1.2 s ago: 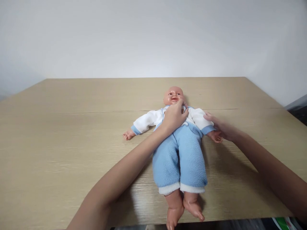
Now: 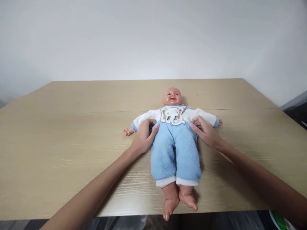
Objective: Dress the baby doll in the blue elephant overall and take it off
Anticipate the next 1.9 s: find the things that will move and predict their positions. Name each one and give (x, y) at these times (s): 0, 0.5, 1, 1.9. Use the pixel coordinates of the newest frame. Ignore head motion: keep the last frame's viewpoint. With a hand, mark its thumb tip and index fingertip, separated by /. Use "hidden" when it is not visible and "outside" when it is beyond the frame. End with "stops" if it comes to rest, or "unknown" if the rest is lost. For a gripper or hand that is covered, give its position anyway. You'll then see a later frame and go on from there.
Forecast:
left hand: (158, 125)/(156, 126) (157, 123)/(153, 129) (155, 122)/(155, 120) (194, 118)/(193, 110)
right hand: (189, 125)/(191, 127) (192, 123)/(194, 121) (199, 126)/(200, 123) (202, 124)/(210, 109)

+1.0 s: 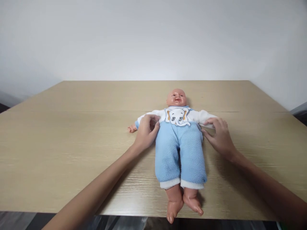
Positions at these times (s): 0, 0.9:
left hand: (159, 122)/(159, 120) (198, 120)/(198, 112)
right hand: (203, 128)/(204, 124) (207, 126)/(215, 111)

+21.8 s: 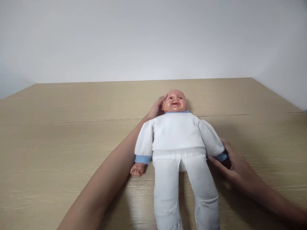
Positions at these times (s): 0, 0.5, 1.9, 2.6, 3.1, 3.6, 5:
left hand: (168, 94)/(177, 99) (167, 92)/(175, 95) (145, 124)/(146, 120) outside outside unknown
right hand: (209, 156)/(209, 140) (208, 154)/(208, 139) (210, 156)/(214, 134) outside unknown

